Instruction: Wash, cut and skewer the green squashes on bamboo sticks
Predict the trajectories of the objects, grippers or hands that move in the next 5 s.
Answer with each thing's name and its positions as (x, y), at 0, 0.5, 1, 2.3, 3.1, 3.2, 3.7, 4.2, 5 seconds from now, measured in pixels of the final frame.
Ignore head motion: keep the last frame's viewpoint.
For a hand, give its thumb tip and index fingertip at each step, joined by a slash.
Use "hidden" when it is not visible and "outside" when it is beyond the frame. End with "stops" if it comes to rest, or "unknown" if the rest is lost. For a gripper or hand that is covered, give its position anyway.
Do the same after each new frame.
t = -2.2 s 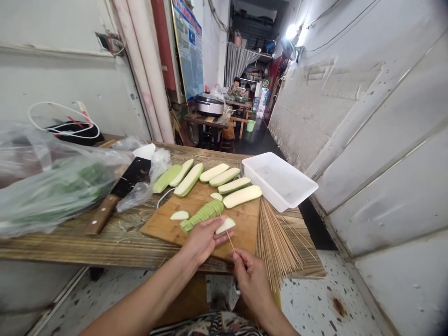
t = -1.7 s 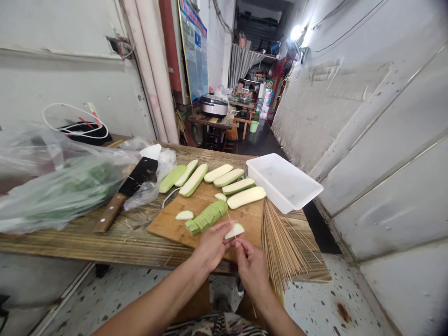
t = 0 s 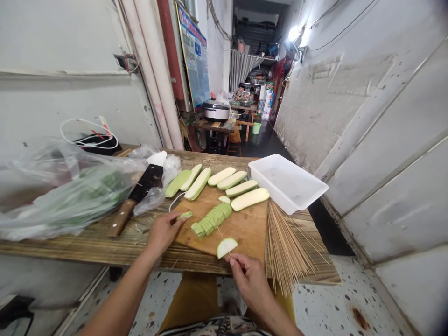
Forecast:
bamboo skewer: (223, 240) (218, 248) (220, 245) (227, 240) (229, 235) (228, 235) (231, 233) stops
half-moon squash slice: (227, 247) (222, 255) (224, 252) (230, 248) (231, 244) (231, 243) (232, 237) (234, 235) (237, 229)
half-moon squash slice: (185, 216) (200, 215) (204, 216) (218, 219) (224, 214) (223, 214) (229, 221) (233, 224) (232, 217)
left hand: (186, 217)/(186, 214) (197, 214)/(202, 211) (202, 215)/(205, 211) (215, 216)/(220, 214) (221, 210)/(225, 210) (221, 210)/(225, 210) (227, 215)/(230, 216) (231, 217)/(234, 218) (239, 222)/(240, 224)
right hand: (231, 260)/(223, 263) (228, 268)/(218, 272) (230, 265)/(221, 274) (235, 260)/(224, 267) (236, 257)/(226, 266) (235, 257)/(226, 265) (236, 251)/(226, 256) (239, 248)/(231, 252) (237, 251)/(227, 252)

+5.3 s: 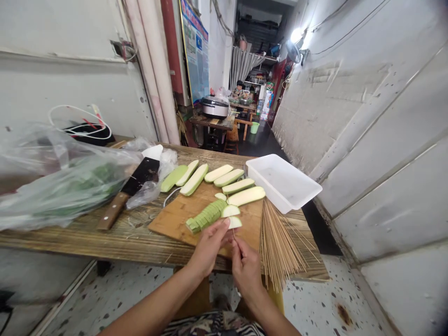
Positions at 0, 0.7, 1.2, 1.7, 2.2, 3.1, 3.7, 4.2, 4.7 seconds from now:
bamboo skewer: (232, 227) (232, 228) (251, 225) (253, 225) (241, 228) (240, 229) (242, 232) stops
half-moon squash slice: (234, 222) (233, 230) (252, 230) (255, 230) (243, 234) (241, 235) (244, 237) (246, 238) (245, 234)
half-moon squash slice: (231, 211) (230, 219) (251, 219) (253, 219) (240, 222) (238, 223) (240, 224) stops
small half-moon squash slice: (221, 196) (221, 196) (221, 196) (227, 196) (230, 196) (230, 199) (232, 205) (236, 210) (239, 213)
left hand: (228, 222)/(229, 218) (199, 230)/(192, 215) (227, 203)/(221, 193) (229, 199)/(226, 196) (232, 197)/(230, 194) (228, 199)/(231, 198) (232, 205)/(234, 203) (234, 209)/(238, 208) (237, 211)/(239, 209)
right hand: (236, 244)/(227, 245) (237, 248)/(229, 253) (255, 249)/(248, 249) (258, 248)/(250, 251) (249, 252)/(242, 262) (248, 254)/(240, 262) (251, 255)/(244, 265) (252, 256)/(247, 268) (251, 252)/(245, 262)

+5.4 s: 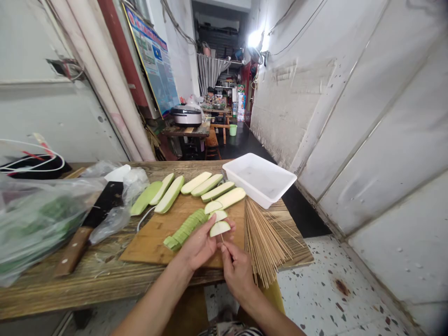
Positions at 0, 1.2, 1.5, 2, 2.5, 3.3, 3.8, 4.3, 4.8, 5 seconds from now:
bamboo skewer: (221, 231) (227, 228) (221, 235) (216, 239) (221, 239) (222, 240) (236, 236) (240, 237) stops
half-moon squash slice: (220, 228) (229, 232) (224, 244) (220, 250) (223, 245) (225, 245) (239, 241) (243, 243) stops
half-moon squash slice: (218, 216) (223, 213) (218, 223) (213, 228) (219, 232) (219, 233) (234, 229) (238, 231) stops
small half-moon squash slice: (214, 206) (220, 203) (214, 214) (204, 219) (211, 214) (213, 223) (229, 221) (233, 223) (236, 223) (236, 222)
left hand: (218, 216)/(227, 218) (225, 219)/(235, 224) (208, 211)/(222, 212) (215, 216)/(220, 223) (205, 214)/(223, 217) (201, 207)/(216, 212) (211, 216)/(205, 209) (210, 214)/(209, 207) (212, 213)/(209, 202) (209, 208)/(206, 195)
right hand: (224, 247)/(216, 255) (230, 244)/(222, 246) (227, 255)/(221, 262) (224, 260)/(219, 272) (226, 258)/(219, 264) (230, 254)/(226, 266) (242, 250)/(240, 263) (246, 251)/(242, 262) stops

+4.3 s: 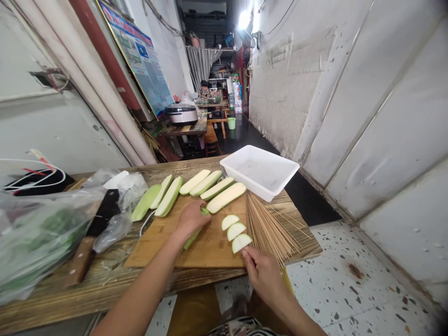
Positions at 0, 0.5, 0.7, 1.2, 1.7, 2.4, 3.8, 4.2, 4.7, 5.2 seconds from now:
bamboo skewer: (239, 237) (242, 237) (242, 237) (228, 245) (212, 254) (210, 252) (214, 252) (214, 251) (216, 249) (218, 246)
half-moon squash slice: (242, 243) (245, 242) (244, 242) (231, 251) (216, 260) (213, 258) (217, 259) (217, 257) (220, 255) (221, 251)
half-moon squash slice: (236, 231) (239, 230) (239, 230) (223, 239) (209, 247) (206, 246) (211, 245) (211, 243) (214, 242) (215, 238)
small half-moon squash slice: (230, 222) (233, 222) (234, 221) (216, 228) (201, 238) (199, 235) (203, 235) (204, 233) (207, 231) (209, 228)
small half-moon squash slice: (205, 211) (204, 207) (201, 202) (189, 203) (188, 212) (186, 212) (194, 214) (196, 216) (200, 217) (204, 219)
left hand: (207, 215)/(207, 206) (210, 213)/(205, 201) (205, 208)/(201, 195) (182, 204)/(192, 198) (178, 203)/(196, 201) (176, 207)/(188, 204) (185, 209)/(196, 204) (189, 211)/(200, 206) (195, 212)/(203, 208) (197, 213)/(208, 209)
right hand: (245, 252)/(242, 263) (248, 252)/(245, 264) (248, 251)/(244, 261) (236, 261)/(232, 272) (220, 269)/(217, 282) (217, 270)/(212, 281) (221, 270)/(216, 281) (221, 268)/(217, 280) (223, 266)/(221, 280) (225, 262)/(222, 275)

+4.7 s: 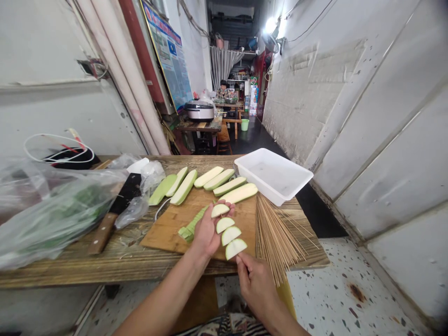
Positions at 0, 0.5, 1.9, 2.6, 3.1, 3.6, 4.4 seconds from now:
half-moon squash slice: (231, 235) (232, 232) (223, 240) (227, 241) stops
small half-moon squash slice: (225, 224) (227, 221) (217, 230) (221, 231) stops
small half-moon squash slice: (220, 210) (223, 212) (209, 210) (213, 211) (216, 214) stops
left hand: (215, 204)/(223, 202) (217, 206)/(228, 203) (202, 202)/(214, 201) (206, 203)/(218, 203) (210, 205)/(221, 206) (212, 205)/(223, 207) (213, 208)/(224, 209)
right hand: (239, 258)/(235, 271) (241, 255)/(236, 267) (234, 266)/(229, 276) (239, 267)/(233, 278) (239, 266)/(234, 279) stops

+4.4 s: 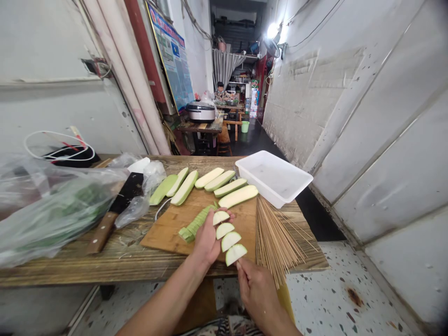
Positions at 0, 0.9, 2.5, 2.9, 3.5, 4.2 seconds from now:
bamboo skewer: (232, 246) (236, 241) (261, 172) (258, 174) (263, 178) (263, 178)
half-moon squash slice: (236, 254) (239, 247) (263, 173) (260, 176) (265, 181) (265, 181)
half-moon squash slice: (230, 241) (235, 234) (258, 170) (256, 172) (261, 177) (261, 177)
small half-moon squash slice: (225, 230) (229, 223) (254, 168) (253, 170) (257, 174) (257, 174)
small half-moon squash slice: (221, 217) (225, 213) (251, 166) (250, 168) (254, 171) (254, 171)
right hand: (241, 264)/(234, 272) (244, 260)/(239, 268) (264, 176)/(267, 179) (262, 172)/(266, 176) (292, 227)/(294, 232) (300, 228)/(296, 228)

